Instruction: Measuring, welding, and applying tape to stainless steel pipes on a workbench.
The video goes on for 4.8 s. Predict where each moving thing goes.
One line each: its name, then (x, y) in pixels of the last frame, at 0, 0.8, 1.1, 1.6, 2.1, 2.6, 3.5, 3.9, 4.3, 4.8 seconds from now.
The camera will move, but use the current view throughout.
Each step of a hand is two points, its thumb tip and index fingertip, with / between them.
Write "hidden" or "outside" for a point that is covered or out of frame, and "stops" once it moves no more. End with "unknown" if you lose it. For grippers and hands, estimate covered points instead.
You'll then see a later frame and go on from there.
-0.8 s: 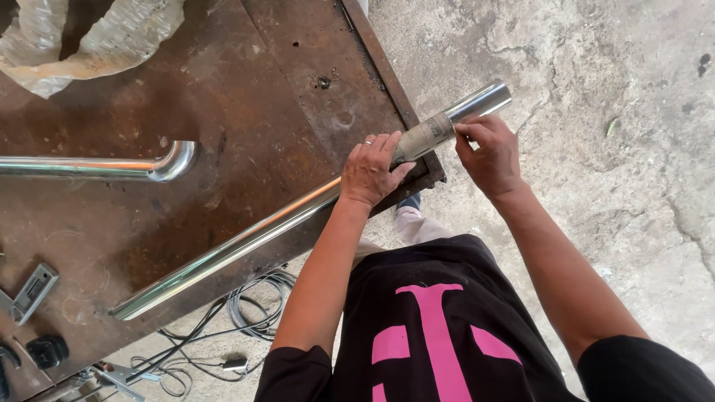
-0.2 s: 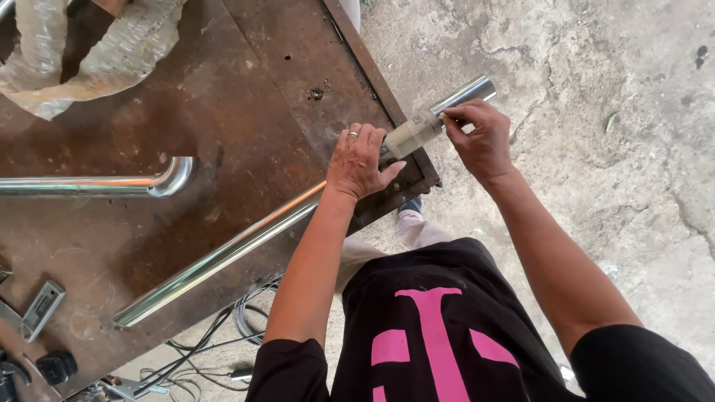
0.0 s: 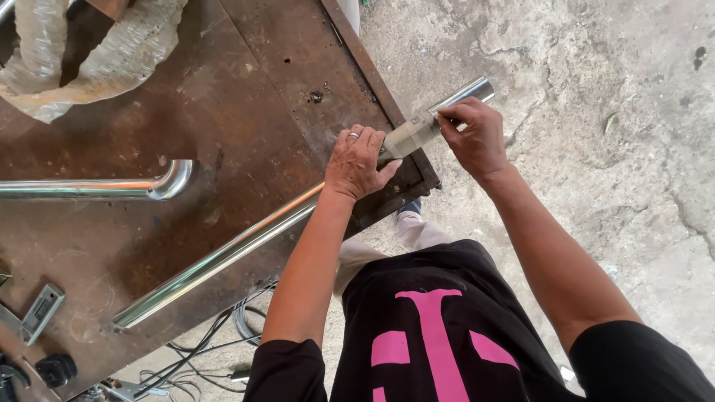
straight stainless steel pipe: (303, 207) (302, 202) (302, 201) (300, 201) (301, 199) (295, 194) (298, 185) (305, 186) (299, 186) (297, 191)
beige cardboard sleeve: (410, 135) (402, 126) (401, 124) (401, 123) (399, 122) (398, 115) (403, 111) (409, 121) (406, 121) (403, 123)
small marking tool: (437, 114) (437, 107) (423, 98) (443, 123) (420, 96) (430, 99) (468, 77) (483, 77) (462, 96) (437, 119)
left hand: (397, 166)/(382, 139) (394, 151)/(374, 126) (389, 156)/(376, 125) (391, 150)/(374, 121) (387, 151)/(374, 124) (386, 140)/(370, 110) (392, 139)/(375, 111) (396, 148)/(383, 122) stops
right hand: (441, 117)/(438, 109) (443, 109)/(439, 102) (429, 99)/(426, 92) (444, 125)/(441, 120) (423, 96)/(420, 91) (436, 101)/(432, 97) (474, 76)/(474, 66) (484, 77)/(487, 68) (427, 92)/(424, 88) (438, 124)/(436, 118)

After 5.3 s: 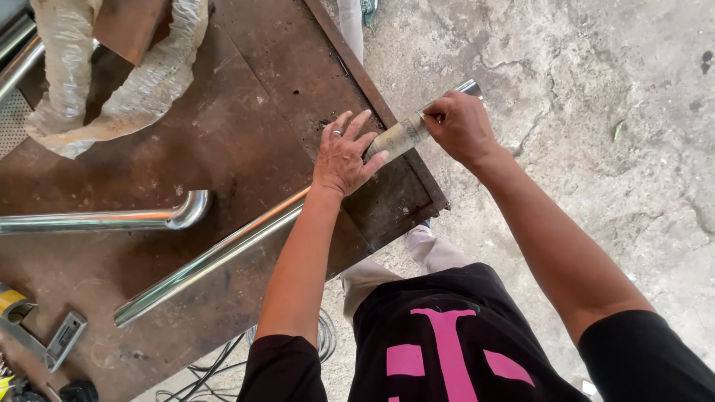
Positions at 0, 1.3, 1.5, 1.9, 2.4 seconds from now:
straight stainless steel pipe: (297, 205) (296, 215) (296, 216) (299, 218) (285, 232)
beige cardboard sleeve: (397, 140) (403, 146) (407, 145) (450, 130) (483, 147)
small marking tool: (422, 116) (464, 111) (466, 111) (491, 123) hidden
left hand: (388, 156)/(372, 136) (395, 176)/(380, 144) (398, 170)/(380, 146) (441, 158)/(418, 129) (471, 173)/(470, 141)
right hand: (424, 118)/(424, 116) (469, 107)/(471, 101) (472, 109)/(474, 102) (505, 123)/(498, 116) (526, 174)/(526, 173)

